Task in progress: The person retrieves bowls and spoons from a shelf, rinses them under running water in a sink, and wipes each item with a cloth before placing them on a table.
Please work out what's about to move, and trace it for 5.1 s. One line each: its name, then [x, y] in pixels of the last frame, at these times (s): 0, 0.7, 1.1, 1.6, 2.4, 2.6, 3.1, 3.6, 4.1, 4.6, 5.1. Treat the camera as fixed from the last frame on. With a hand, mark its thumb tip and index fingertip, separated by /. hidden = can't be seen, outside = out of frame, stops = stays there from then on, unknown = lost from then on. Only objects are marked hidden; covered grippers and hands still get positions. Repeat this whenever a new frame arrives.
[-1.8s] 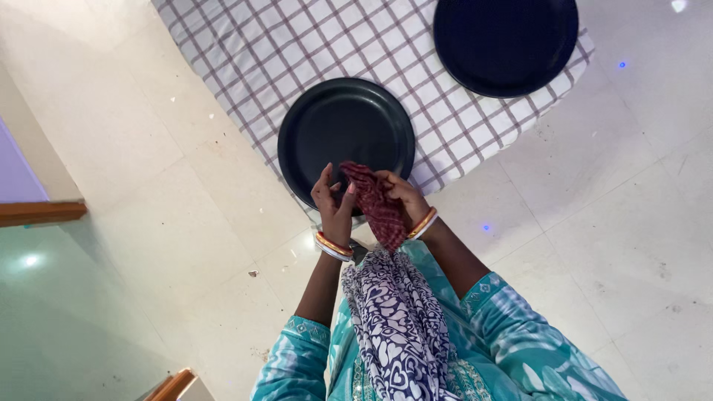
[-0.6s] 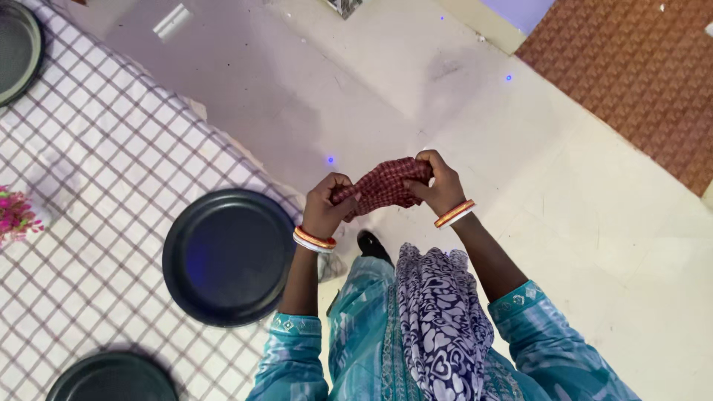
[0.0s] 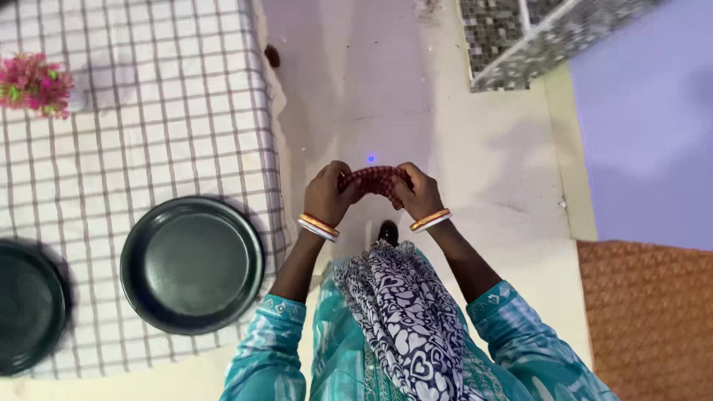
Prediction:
red checked cloth: [374, 183] [250, 124] [191, 87] [185, 104] stops
left hand: [356, 180]/[346, 173] [235, 122]/[234, 113] [226, 113]/[194, 93] [316, 1]/outside outside outside outside outside outside outside outside
right hand: [394, 180]/[395, 177] [239, 96]/[220, 88] [215, 85]/[190, 82] outside outside outside outside outside outside outside outside

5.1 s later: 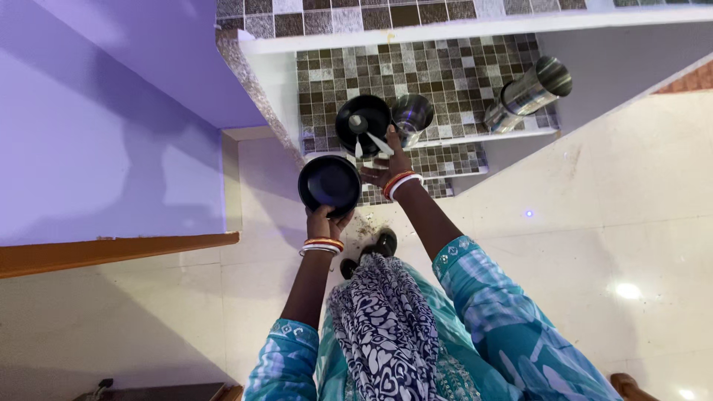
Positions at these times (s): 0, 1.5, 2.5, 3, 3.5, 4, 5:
small black bowl: [330, 185] [462, 244] outside outside outside outside outside
small black bowl: [364, 125] [532, 273] outside outside outside outside outside
bunch of steel spoons: [364, 135] [514, 288] outside outside outside outside outside
left hand: [331, 206]/[327, 194] [433, 254]/[435, 222] outside outside outside outside outside
right hand: [394, 131]/[382, 142] [515, 293]/[502, 284] outside outside outside outside outside

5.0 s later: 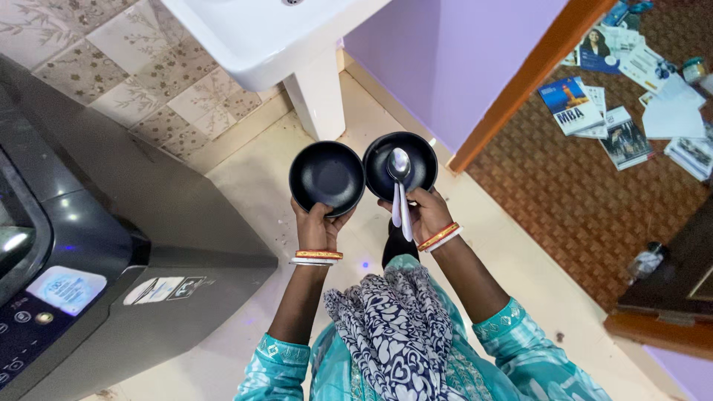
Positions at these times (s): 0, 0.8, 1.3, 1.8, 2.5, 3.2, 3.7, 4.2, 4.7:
small black bowl: [326, 178] outside outside outside outside outside outside outside outside
small black bowl: [400, 167] outside outside outside stops
bunch of steel spoons: [399, 192] outside outside outside stops
left hand: [328, 206]/[304, 180] outside outside outside outside outside outside outside outside
right hand: [408, 194]/[400, 183] outside outside outside outside outside outside outside outside

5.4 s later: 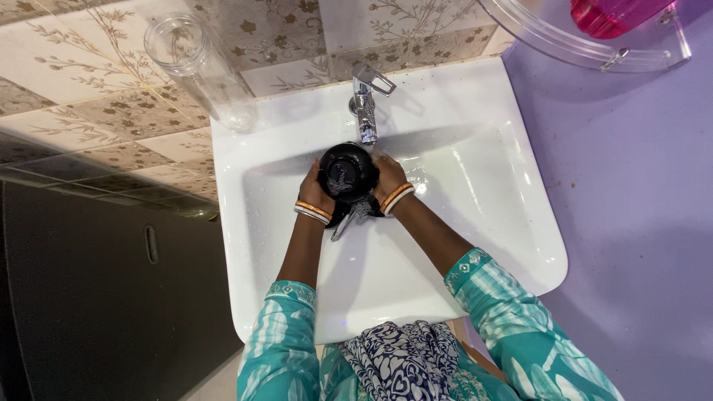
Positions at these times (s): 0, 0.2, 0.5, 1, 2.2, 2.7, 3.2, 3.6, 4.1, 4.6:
small black bowl: [346, 173] [356, 178] [354, 189] [370, 182] [270, 204] [265, 199] [288, 201] [292, 204] stops
small black bowl: [314, 199] [314, 199] [314, 199] [314, 199] [324, 198] [348, 185] [357, 194] [365, 180] [361, 167] [363, 183]
left hand: [316, 162]/[327, 155] [326, 164]/[343, 161] [328, 168]/[356, 176] [352, 176]/[355, 161] [232, 208]/[249, 199] [221, 207]/[242, 191] [249, 205]/[269, 195] [254, 209]/[275, 197] [264, 207]/[286, 196] [256, 208]/[277, 198]
right hand: [382, 155]/[376, 151] [381, 161]/[375, 157] [364, 208]/[366, 197] [369, 215]/[370, 209] [309, 225]/[310, 211] [349, 222]/[346, 218] [359, 227]/[357, 224] [375, 162]/[368, 164] [389, 150]/[377, 150] [380, 153]/[371, 159]

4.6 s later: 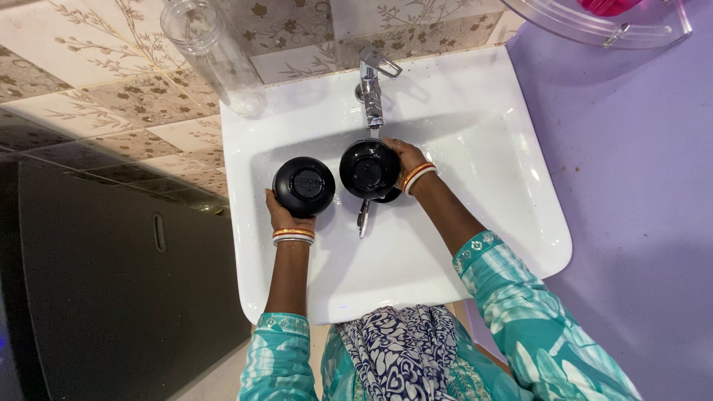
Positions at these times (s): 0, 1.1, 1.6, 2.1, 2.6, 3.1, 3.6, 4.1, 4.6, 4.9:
small black bowl: [370, 168] [310, 205] [314, 207] [319, 206] [333, 197] [341, 195] [335, 192] [344, 210] [357, 210] [343, 208]
small black bowl: [387, 193] [387, 193] [387, 193] [387, 193] [387, 193] [387, 193] [387, 193] [387, 193] [387, 193] [383, 173]
bunch of steel spoons: [364, 214] hidden [380, 147] [371, 152] [365, 140] [359, 136] [352, 169] [349, 186] [345, 191] [326, 192]
left hand: [265, 190]/[285, 182] [273, 191]/[290, 193] [276, 194]/[293, 194] [283, 190]/[301, 193] [301, 179]/[319, 185] [315, 179]/[329, 185] [332, 185]/[330, 197] [359, 200]/[345, 204] [351, 195]/[344, 210] [332, 195]/[329, 211]
right hand: [387, 138]/[378, 144] [382, 194]/[366, 173] [382, 158]/[384, 135] [375, 151]/[387, 136] [365, 145]/[360, 129] [354, 125]/[352, 127] [372, 171]/[358, 159] [345, 170]/[350, 152] [341, 181]/[343, 168] [387, 217]/[377, 191]

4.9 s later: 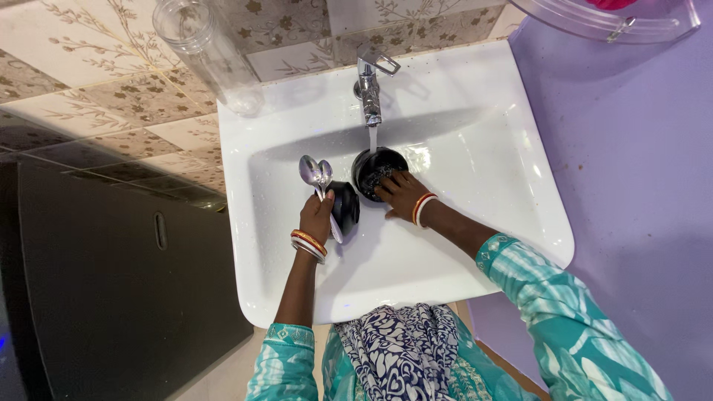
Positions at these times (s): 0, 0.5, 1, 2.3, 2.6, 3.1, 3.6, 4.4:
small black bowl: [342, 207] [338, 207] [336, 208] [337, 197] [342, 202] [346, 179] hidden hidden
small black bowl: [380, 174] [379, 176] [376, 171] [368, 158] [384, 146] [370, 206] [361, 175] [350, 197]
bunch of steel spoons: [322, 193] [314, 195] [312, 195] [310, 191] [322, 195] [315, 178] [324, 179] [313, 193]
left hand: [331, 194]/[328, 210] [322, 194]/[315, 216] [320, 196]/[317, 216] [322, 193]/[321, 206] [332, 199]/[328, 212] [326, 178]/[338, 176] [327, 174]/[344, 181] [318, 194]/[333, 194]
right hand: [386, 216]/[376, 190] [376, 209]/[381, 193] [371, 203]/[384, 198] [383, 137]/[379, 141] [382, 185]/[378, 170] [397, 227]/[383, 209] [398, 161]/[383, 158] [374, 174]/[363, 176]

